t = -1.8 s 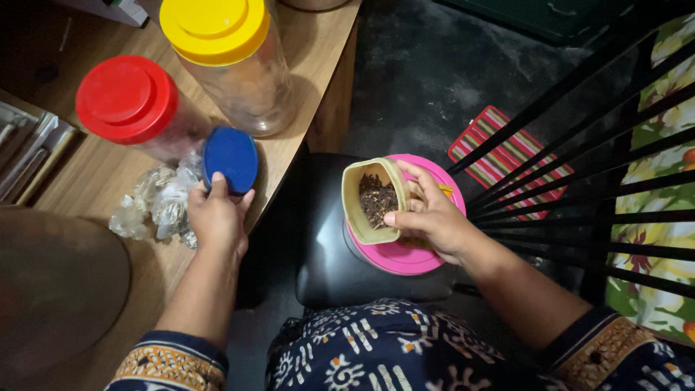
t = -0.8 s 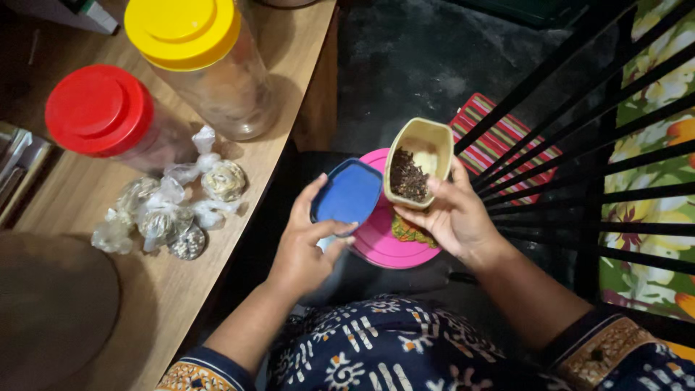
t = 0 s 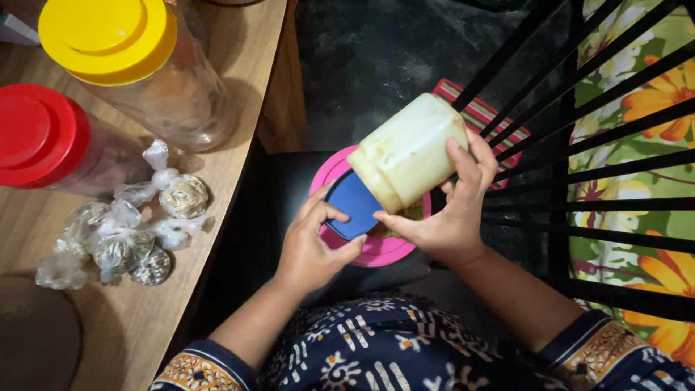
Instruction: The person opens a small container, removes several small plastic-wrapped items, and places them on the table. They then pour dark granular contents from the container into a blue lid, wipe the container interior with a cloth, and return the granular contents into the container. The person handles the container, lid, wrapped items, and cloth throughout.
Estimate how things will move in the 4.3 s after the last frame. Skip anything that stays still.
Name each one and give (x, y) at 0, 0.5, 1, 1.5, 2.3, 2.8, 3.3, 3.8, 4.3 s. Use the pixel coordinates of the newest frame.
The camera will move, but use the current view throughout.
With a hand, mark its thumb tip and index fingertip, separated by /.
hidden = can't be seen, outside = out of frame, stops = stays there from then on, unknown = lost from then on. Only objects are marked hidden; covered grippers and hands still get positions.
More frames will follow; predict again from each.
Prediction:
cream plastic container: (410, 152) (409, 154) (421, 143) (416, 153) (392, 202) (392, 200) (399, 221) (423, 167) (398, 160)
blue lid: (352, 204) (352, 210) (358, 203) (355, 205) (319, 197) (346, 176) (357, 185) (335, 193) (350, 208)
left hand: (361, 239)/(341, 218) (367, 240)/(335, 179) (363, 241)/(332, 180) (352, 244)/(331, 183) (316, 222)/(292, 184) (313, 186)/(318, 167) (323, 189)/(331, 169) (302, 197)/(309, 178) (321, 201)/(333, 183)
right hand: (375, 216)/(454, 140) (376, 216)/(455, 143) (393, 207)/(471, 120) (424, 187)/(459, 123) (399, 225)/(428, 171) (395, 221)/(431, 185) (413, 206)/(415, 180) (414, 190)/(471, 131) (371, 212)/(452, 122)

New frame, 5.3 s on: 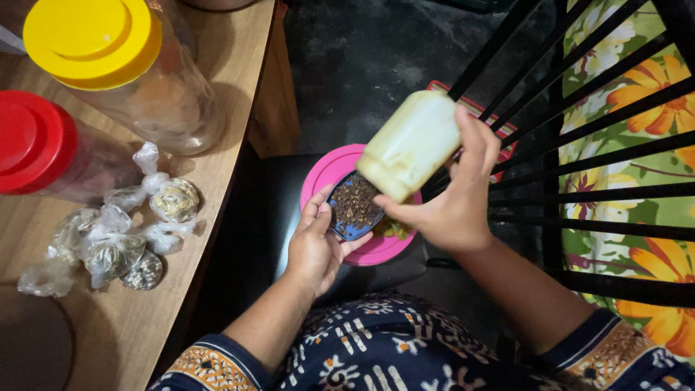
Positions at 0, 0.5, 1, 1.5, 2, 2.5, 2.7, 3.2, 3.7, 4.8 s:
cream plastic container: (410, 146) (423, 143) (420, 146) (400, 153) (410, 149) (414, 148) (413, 147) (416, 143) (429, 140) (414, 176)
blue lid: (354, 205) (345, 205) (343, 210) (349, 209) (354, 209) (356, 209) (355, 209) (357, 206) (357, 206) (321, 207)
left hand: (324, 205)/(334, 186) (310, 202)/(322, 187) (329, 217)/(322, 191) (312, 198)/(332, 187) (318, 196)/(337, 186) (318, 197)/(338, 187) (318, 196)/(337, 187) (318, 197)/(337, 186) (317, 198)/(336, 187) (280, 205)/(298, 192)
right hand: (378, 200)/(465, 109) (417, 172)/(480, 105) (413, 178)/(475, 108) (374, 206)/(445, 111) (380, 203)/(459, 105) (386, 203)/(462, 107) (388, 204)/(464, 106) (389, 202)/(466, 108) (401, 190)/(479, 104) (442, 168)/(416, 151)

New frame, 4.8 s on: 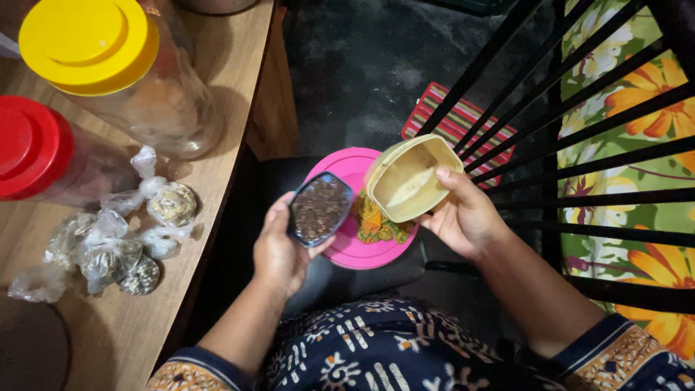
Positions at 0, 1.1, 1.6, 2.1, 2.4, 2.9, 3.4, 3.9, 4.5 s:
cream plastic container: (414, 178) (395, 182) (394, 184) (394, 186) (385, 200) (321, 197) (299, 201) (341, 204) (332, 221)
blue lid: (320, 209) (193, 195) (175, 191) (190, 194) stops
orange and green patterned cloth: (381, 223) (381, 223) (381, 223) (381, 223) (381, 223) (381, 223) (382, 205) (352, 197) (366, 183)
bunch of small plastic spice packets: (111, 234) (96, 233) (82, 231) (89, 233) stops
left hand: (279, 206)/(297, 193) (156, 207)/(165, 185) (182, 197)/(148, 192) (215, 219)/(143, 192) (309, 231)/(255, 158) (323, 206)/(301, 176) (292, 205)/(279, 190) (343, 223)/(321, 186) (352, 236)/(319, 200)
right hand: (442, 170)/(416, 153) (421, 174)/(399, 159) (419, 176)/(396, 161) (418, 178)/(400, 162) (415, 186)/(385, 172) (389, 197)/(386, 179) (379, 233)/(382, 209) (327, 249)/(319, 220) (353, 216)/(353, 203)

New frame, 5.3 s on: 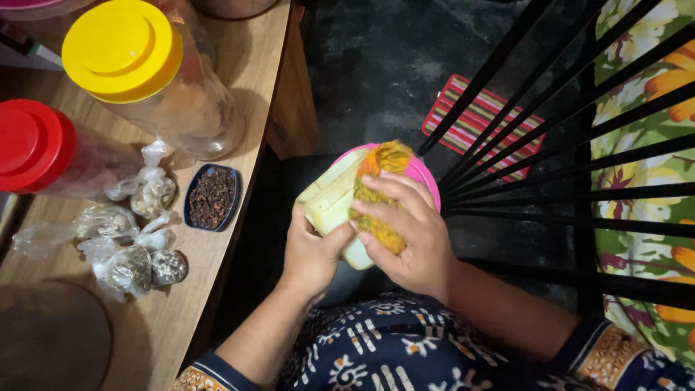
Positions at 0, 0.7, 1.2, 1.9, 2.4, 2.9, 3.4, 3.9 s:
cream plastic container: (342, 204) (373, 218) (370, 188) (352, 225) (355, 233) (361, 247) (370, 228) (362, 218)
orange and green patterned cloth: (383, 195) (426, 211) (437, 197) (395, 215) (392, 222) (381, 222) (420, 189) (409, 173)
left hand: (355, 221)/(331, 191) (357, 253)/(351, 218) (366, 262)/(306, 174) (354, 257)/(322, 181) (337, 251)/(325, 190) (332, 233)/(340, 216) (369, 258)/(346, 198) (315, 203)/(354, 197)
right hand: (371, 231)/(369, 201) (411, 205)/(387, 192) (414, 209)/(409, 174) (394, 239)/(390, 209) (394, 241)/(392, 217) (388, 239)/(383, 218) (403, 182)/(395, 175) (401, 186)/(384, 168)

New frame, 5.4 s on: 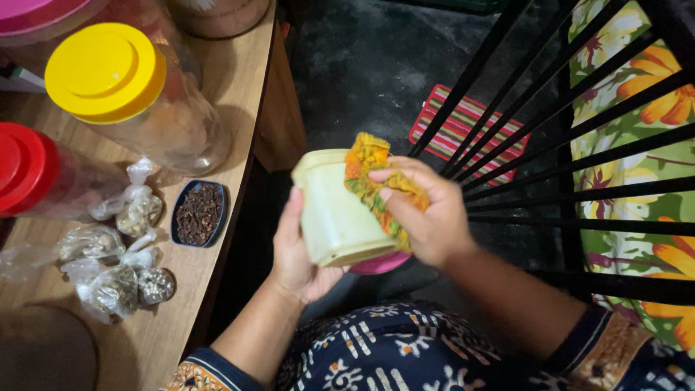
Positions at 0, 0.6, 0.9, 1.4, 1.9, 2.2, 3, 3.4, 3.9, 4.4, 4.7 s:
cream plastic container: (343, 209) (362, 218) (337, 192) (395, 186) (374, 158) (397, 170) (381, 186) (372, 195) (374, 184) (369, 216) (372, 226)
orange and green patterned cloth: (382, 187) (384, 173) (386, 186) (459, 164) (447, 182) (459, 158) (441, 144) (419, 158) (427, 216) (436, 198) (433, 201)
left hand: (295, 186)/(353, 175) (341, 203)/(348, 181) (318, 185)/(332, 166) (349, 164)/(383, 163) (331, 145)/(386, 148) (344, 158)/(393, 162) (350, 193)/(364, 174) (339, 196)/(364, 182) (327, 198)/(362, 175) (300, 205)/(366, 180) (375, 320)/(309, 154)
right hand: (386, 197)/(375, 178) (377, 182)/(370, 166) (382, 209)/(376, 186) (440, 160)/(435, 140) (438, 188)/(438, 151) (466, 126)/(423, 118) (439, 149)/(440, 120) (415, 173)/(415, 134) (433, 183)/(401, 174) (413, 188)/(392, 170) (412, 186)/(384, 177)

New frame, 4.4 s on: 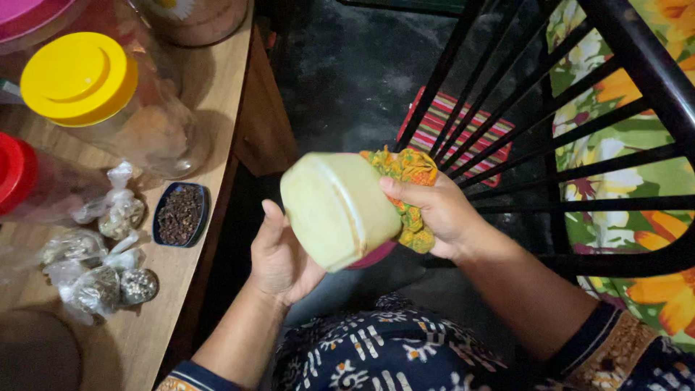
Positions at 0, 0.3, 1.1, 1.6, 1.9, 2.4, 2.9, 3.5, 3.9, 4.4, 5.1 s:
cream plastic container: (342, 210) (345, 219) (333, 215) (332, 210) (314, 190) (302, 178) (310, 189) (366, 231) (356, 221) (317, 202) (331, 204)
orange and green patterned cloth: (408, 190) (406, 193) (367, 191) (372, 195) (373, 197) (363, 239) (397, 220) (363, 187) (359, 179) (389, 220) (379, 167)
left hand: (268, 200)/(339, 175) (346, 310)/(278, 150) (358, 261)/(284, 165) (362, 255)/(286, 163) (352, 229)/(267, 148) (348, 203)/(239, 146) (349, 223)/(253, 153) (376, 259)/(335, 186) (372, 254)/(327, 177) (293, 216)/(287, 153) (301, 205)/(301, 166)
right hand: (385, 181)/(365, 164) (384, 179)/(358, 172) (357, 195)/(349, 174) (364, 200)/(354, 174) (364, 202)/(359, 175) (354, 241)/(354, 213) (416, 186)/(376, 186) (345, 170)/(343, 159) (347, 175)/(345, 160) (374, 172)/(339, 186) (361, 181)/(372, 156)

